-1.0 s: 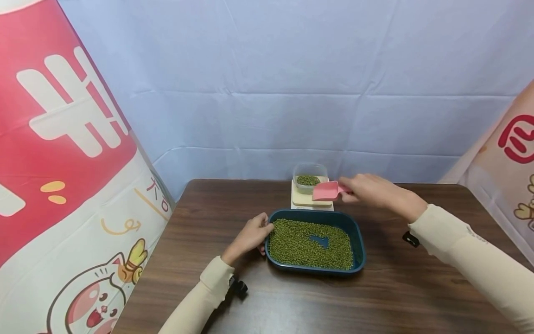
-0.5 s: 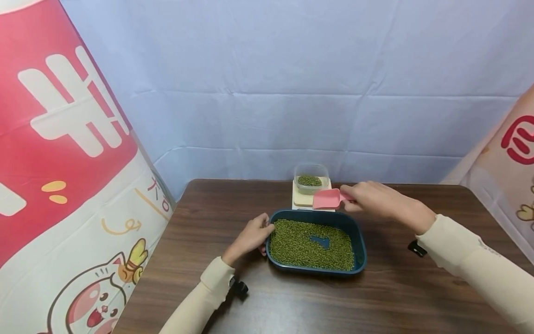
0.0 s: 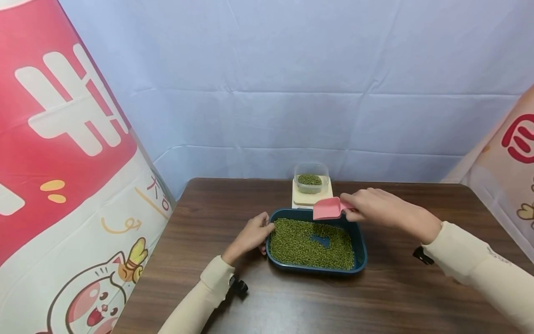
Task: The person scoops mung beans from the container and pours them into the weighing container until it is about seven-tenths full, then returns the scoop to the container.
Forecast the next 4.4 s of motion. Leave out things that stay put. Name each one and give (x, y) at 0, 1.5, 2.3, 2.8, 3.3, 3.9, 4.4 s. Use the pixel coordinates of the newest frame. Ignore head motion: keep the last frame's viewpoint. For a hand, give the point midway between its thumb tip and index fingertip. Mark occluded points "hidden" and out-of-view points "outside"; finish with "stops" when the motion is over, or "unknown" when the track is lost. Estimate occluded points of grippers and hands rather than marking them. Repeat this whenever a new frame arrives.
pink plastic scoop: (330, 209) (340, 234) (342, 245) (337, 245) (333, 244) (327, 242) (320, 242)
right hand: (356, 211) (366, 235) (366, 245) (360, 247) (355, 244) (348, 242) (341, 242)

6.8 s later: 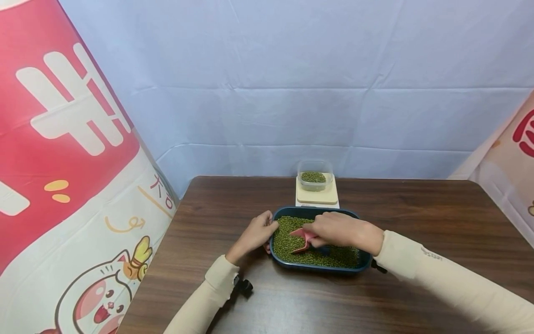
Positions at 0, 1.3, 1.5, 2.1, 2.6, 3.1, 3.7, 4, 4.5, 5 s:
pink plastic scoop: (304, 239) (297, 240) (296, 241) (298, 239) (301, 236) (302, 232) (305, 228) (307, 225) (311, 220) (316, 213)
right hand: (320, 239) (313, 241) (314, 241) (319, 241) (325, 239) (327, 235) (331, 231) (334, 228) (338, 223) (341, 218)

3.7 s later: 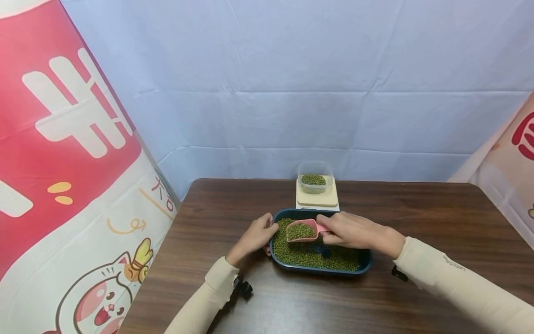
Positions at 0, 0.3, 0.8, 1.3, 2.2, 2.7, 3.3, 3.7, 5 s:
pink plastic scoop: (305, 230) (307, 227) (311, 222) (315, 215) (318, 200) (322, 190) (326, 182) (326, 178) (329, 174)
right hand: (331, 233) (333, 230) (338, 225) (341, 220) (343, 206) (347, 196) (348, 188) (348, 185) (348, 180)

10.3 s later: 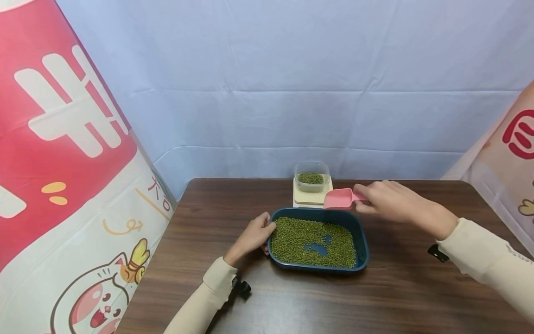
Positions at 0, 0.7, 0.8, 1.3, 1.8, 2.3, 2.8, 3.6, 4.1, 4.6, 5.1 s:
pink plastic scoop: (341, 199) (340, 216) (340, 217) (344, 223) (341, 225) (335, 223) (329, 224) (318, 224) (312, 226) (310, 226) (307, 226)
right hand: (367, 204) (363, 218) (364, 219) (365, 224) (359, 225) (354, 223) (346, 225) (333, 226) (329, 226) (325, 227) (322, 227)

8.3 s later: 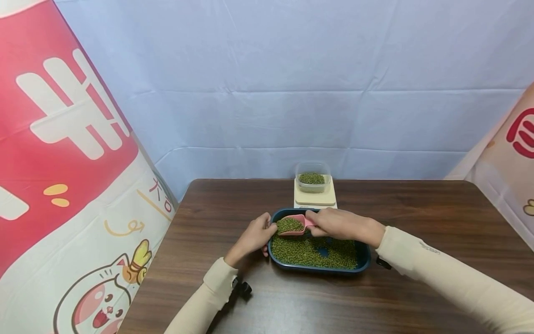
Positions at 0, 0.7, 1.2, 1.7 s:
pink plastic scoop: (295, 225) (303, 221) (310, 220) (316, 209)
right hand: (318, 228) (327, 226) (335, 225) (340, 216)

